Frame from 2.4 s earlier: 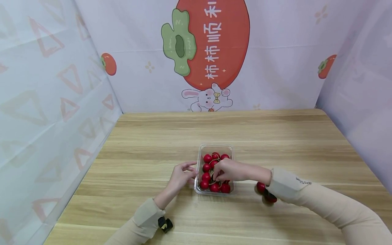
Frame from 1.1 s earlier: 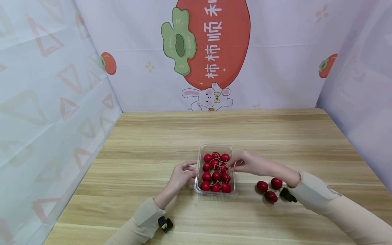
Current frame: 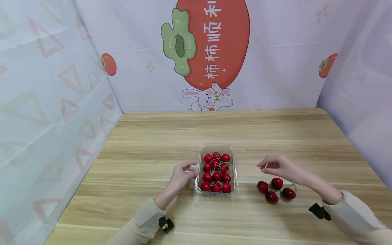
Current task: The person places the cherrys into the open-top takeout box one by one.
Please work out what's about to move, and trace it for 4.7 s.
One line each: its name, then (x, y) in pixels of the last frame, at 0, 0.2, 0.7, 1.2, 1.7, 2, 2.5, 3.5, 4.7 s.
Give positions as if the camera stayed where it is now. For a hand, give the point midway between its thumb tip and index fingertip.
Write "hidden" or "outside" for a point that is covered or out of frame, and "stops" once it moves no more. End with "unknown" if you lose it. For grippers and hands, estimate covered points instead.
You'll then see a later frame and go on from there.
right hand: (261, 171) (267, 171) (284, 175) (293, 179) (292, 182) (292, 183) (291, 184) (290, 187) (294, 180)

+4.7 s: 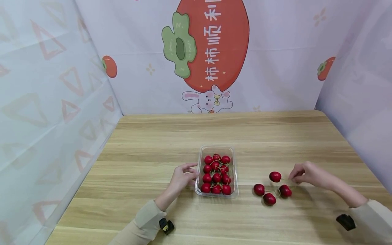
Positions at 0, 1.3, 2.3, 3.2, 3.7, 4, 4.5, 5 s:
pair of red cherries with joined stems: (281, 184) (263, 166) (242, 159) (228, 157) (224, 160) stops
right hand: (293, 181) (277, 165) (255, 159) (241, 158) (235, 159) stops

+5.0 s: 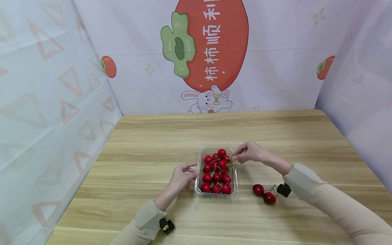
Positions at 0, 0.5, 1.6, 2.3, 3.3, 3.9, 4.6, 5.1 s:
pair of red cherries with joined stems: (264, 194) (264, 194) (264, 194) (264, 194) (264, 194) (264, 194) (263, 193) (258, 185)
right hand: (235, 159) (242, 160) (264, 179) (271, 187) (273, 192) (274, 193) (275, 190) (271, 184)

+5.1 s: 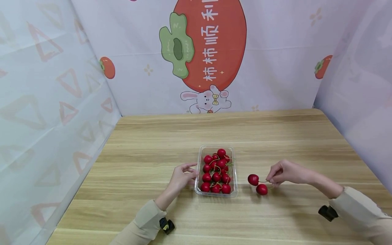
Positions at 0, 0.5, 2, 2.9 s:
pair of red cherries with joined stems: (258, 184) (250, 176) (226, 177) hidden
right hand: (271, 183) (264, 176) (237, 177) unknown

